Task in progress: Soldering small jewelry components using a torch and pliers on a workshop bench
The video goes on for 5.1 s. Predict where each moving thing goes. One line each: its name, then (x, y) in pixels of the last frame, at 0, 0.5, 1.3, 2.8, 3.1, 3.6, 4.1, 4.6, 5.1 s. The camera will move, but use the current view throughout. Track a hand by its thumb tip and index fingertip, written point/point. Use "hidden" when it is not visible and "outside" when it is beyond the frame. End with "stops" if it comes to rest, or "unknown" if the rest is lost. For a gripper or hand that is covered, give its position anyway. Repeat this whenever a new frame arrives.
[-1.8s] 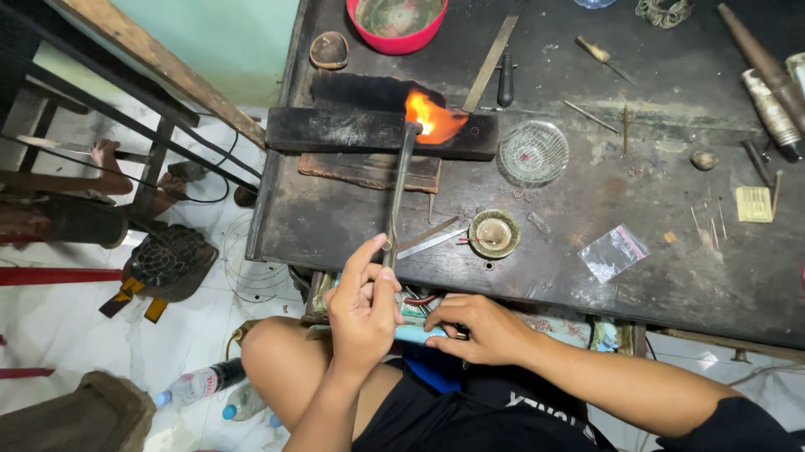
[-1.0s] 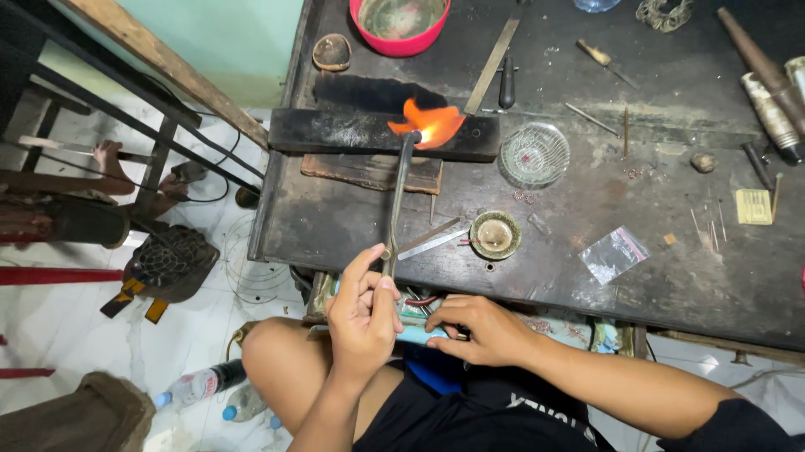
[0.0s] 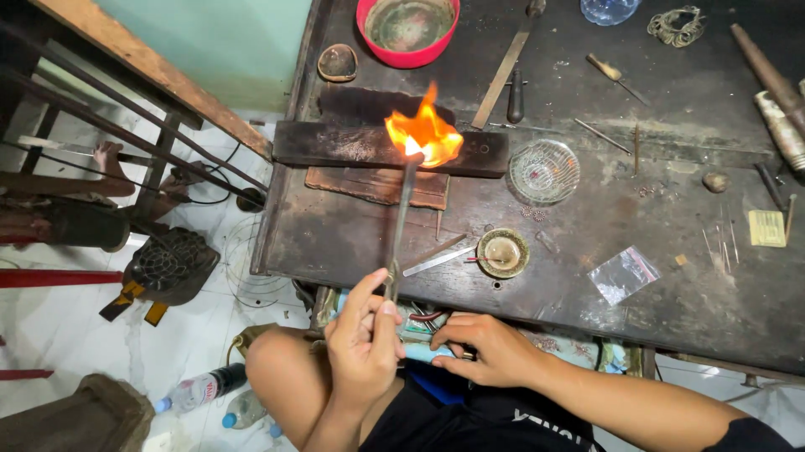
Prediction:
metal gas torch: (396, 249) (405, 249) (391, 238) (398, 240) (383, 239) (378, 237) (368, 234) (374, 231) (377, 230)
left hand: (387, 306)/(384, 274) (394, 303)/(391, 271) (382, 295)/(378, 264) (391, 295)/(385, 264) (377, 296)/(370, 265) (373, 293)/(366, 259) (366, 289)/(357, 258) (369, 284)/(362, 252) (372, 281)/(365, 251)

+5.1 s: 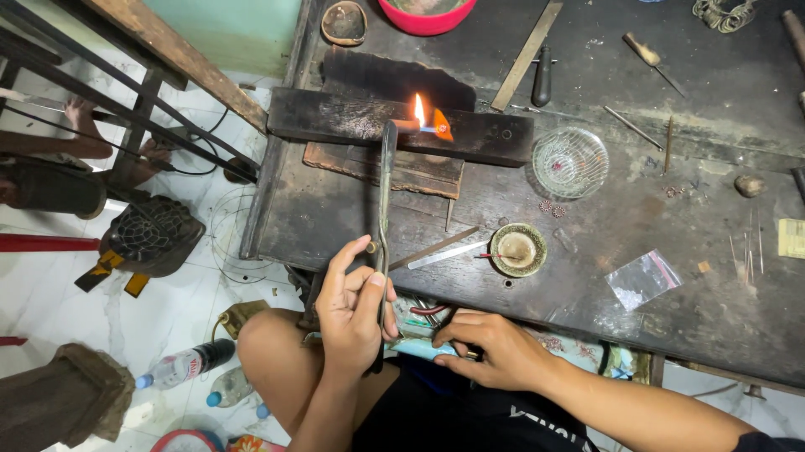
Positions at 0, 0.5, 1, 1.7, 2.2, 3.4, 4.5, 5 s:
metal gas torch: (384, 217) (386, 216) (430, 234) (453, 230) (453, 229) (397, 213) (399, 216) (190, 255)
left hand: (376, 274)/(369, 240) (378, 272)/(371, 237) (412, 286)/(417, 256) (422, 291)/(445, 260) (422, 289)/(445, 258) (392, 266)/(383, 233) (394, 266)/(387, 227) (227, 314)/(149, 268)
right hand: (436, 361)/(435, 350) (436, 362)/(434, 350) (437, 362)/(435, 350) (439, 361)/(454, 354) (437, 359)/(450, 353) (436, 360)/(434, 348) (440, 374)/(439, 354) (448, 387)/(439, 353)

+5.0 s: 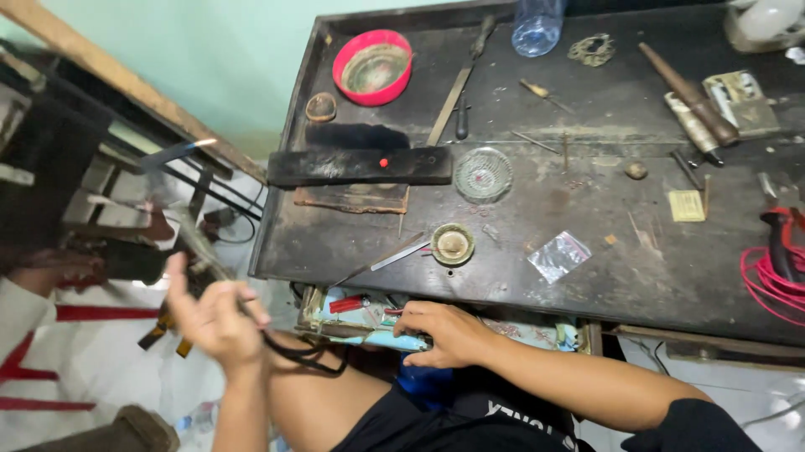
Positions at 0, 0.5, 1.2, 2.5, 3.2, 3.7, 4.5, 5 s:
metal gas torch: (201, 249) (87, 236) hidden hidden hidden hidden hidden hidden
small metal jewelry piece: (384, 162) (384, 162) (384, 162) (384, 162) (384, 162) (381, 162) (385, 165) (431, 217)
steel tweezers: (399, 255) (399, 255) (399, 255) (400, 243) (355, 168) (358, 169) (361, 169) (396, 220)
light blue tool drawer: (447, 324) (444, 326) (441, 327) (443, 370) (435, 364) stops
left hand: (224, 289)/(177, 257) (115, 283)/(97, 268) (265, 189)/(263, 183) (382, 239)/(380, 241) (337, 172)/(344, 173) (342, 172)/(348, 169) (348, 170)/(353, 170) (381, 219)/(385, 219)
right hand: (407, 364)/(397, 336) (407, 366)/(396, 332) (394, 354)/(386, 329) (379, 450)/(370, 416) (451, 303)/(452, 306) (452, 299)/(453, 300) (459, 291)/(459, 292) (478, 282)/(483, 293)

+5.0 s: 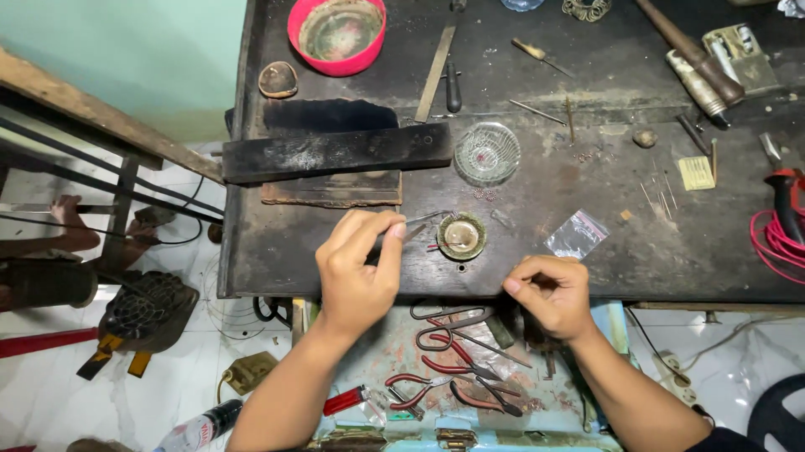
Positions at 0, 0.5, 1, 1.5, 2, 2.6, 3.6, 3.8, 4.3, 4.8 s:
small metal jewelry piece: (449, 212) (449, 215) (439, 211) (423, 199) (408, 189) (434, 197) (450, 204) hidden hidden hidden
steel tweezers: (413, 221) (414, 225) (407, 222) (381, 201) (380, 200) (407, 206) (419, 215) (431, 231) (459, 251) (466, 245)
small green ceramic cup: (460, 236) (460, 236) (460, 236) (461, 236) (510, 221) (566, 187) stops
ribbed clear glass dish: (487, 153) (487, 153) (487, 153) (487, 153) (487, 153) (487, 153) (506, 216) (504, 236) (507, 232) (510, 229)
tiny red gemstone: hidden hidden hidden hidden hidden hidden (512, 206) (504, 242) (508, 249) (511, 257)
left hand: (398, 224)/(404, 224) (397, 228)/(405, 225) (391, 224)/(399, 223) (369, 204)/(373, 206) (367, 204)/(369, 205) (395, 209)/(399, 208) (404, 223)/(410, 222) (423, 234)/(427, 233) (449, 252)/(455, 248) (450, 252)/(459, 250)
right hand: (505, 279)/(510, 290) (509, 275)/(515, 291) (507, 276)/(514, 292) (454, 269)/(471, 220) (501, 248)/(527, 197) (539, 207)/(576, 170) (535, 200)/(530, 181) (527, 221)/(523, 210) (533, 223)/(529, 223) (542, 220)/(542, 215)

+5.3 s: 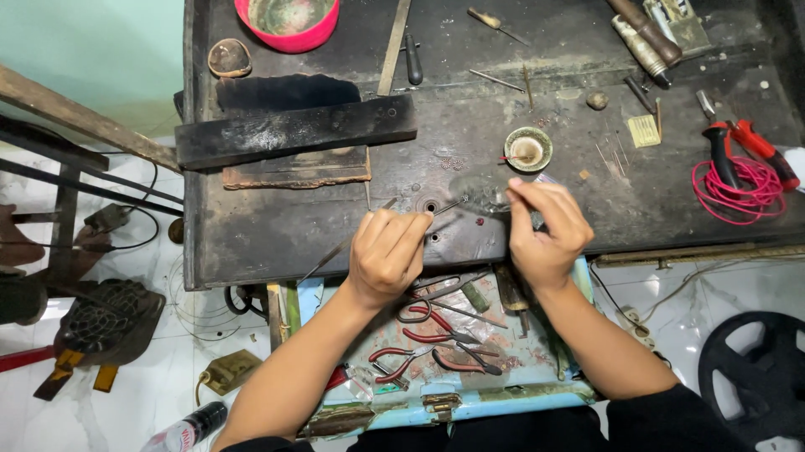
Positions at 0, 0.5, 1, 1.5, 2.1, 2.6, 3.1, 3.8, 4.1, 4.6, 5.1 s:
steel tweezers: (438, 211) (436, 211) (415, 196) (406, 190) (428, 200) (369, 184) (359, 201) stops
ribbed clear glass dish: (481, 195) (468, 195) (473, 175) (467, 113) stops
dark loop-handled metal shears: (435, 294) (435, 294) (435, 294) (435, 294) (435, 294) (435, 294) (443, 291) (441, 291) (452, 294) (423, 269) (422, 268)
left hand: (421, 223)/(430, 221) (418, 219)/(427, 215) (406, 206)/(409, 200) (397, 197)/(400, 188) (416, 206)/(419, 200) (355, 199)/(359, 190) (430, 293)/(427, 290) (417, 304)/(409, 300) (420, 317)/(424, 302) (443, 300)/(443, 280) (438, 289)/(437, 275)
right hand: (513, 187)/(508, 184) (497, 186)/(499, 178) (507, 166)/(512, 149) (497, 95)/(494, 90) (492, 225)/(495, 203) (474, 232)/(491, 203) (473, 231)/(483, 206) (601, 190)/(616, 185) (550, 219)/(554, 211) (482, 239)/(481, 227) (476, 201)/(483, 192)

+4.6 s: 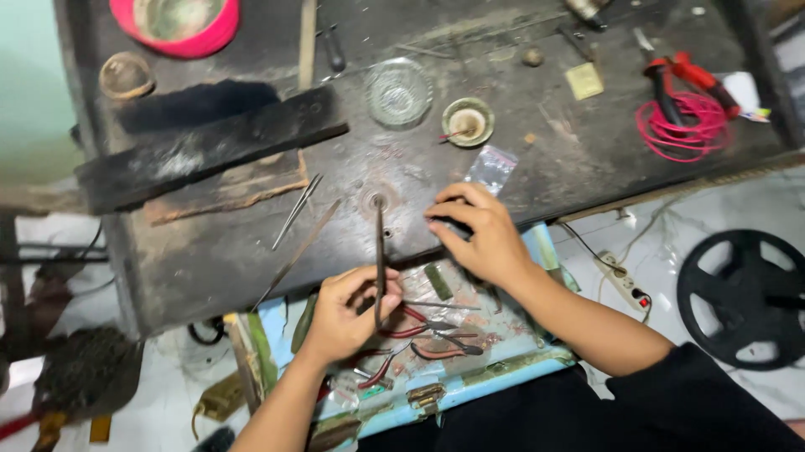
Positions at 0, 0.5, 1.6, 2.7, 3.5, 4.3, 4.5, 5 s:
dark loop-handled metal shears: (380, 266) (379, 265) (401, 256) stops
right hand: (431, 225)/(427, 214) (410, 191)/(414, 180) (424, 212)/(427, 199) (416, 219)/(419, 210) (430, 209)/(436, 197) (416, 211)/(425, 202) (417, 212)/(424, 205) (418, 214)/(425, 212)

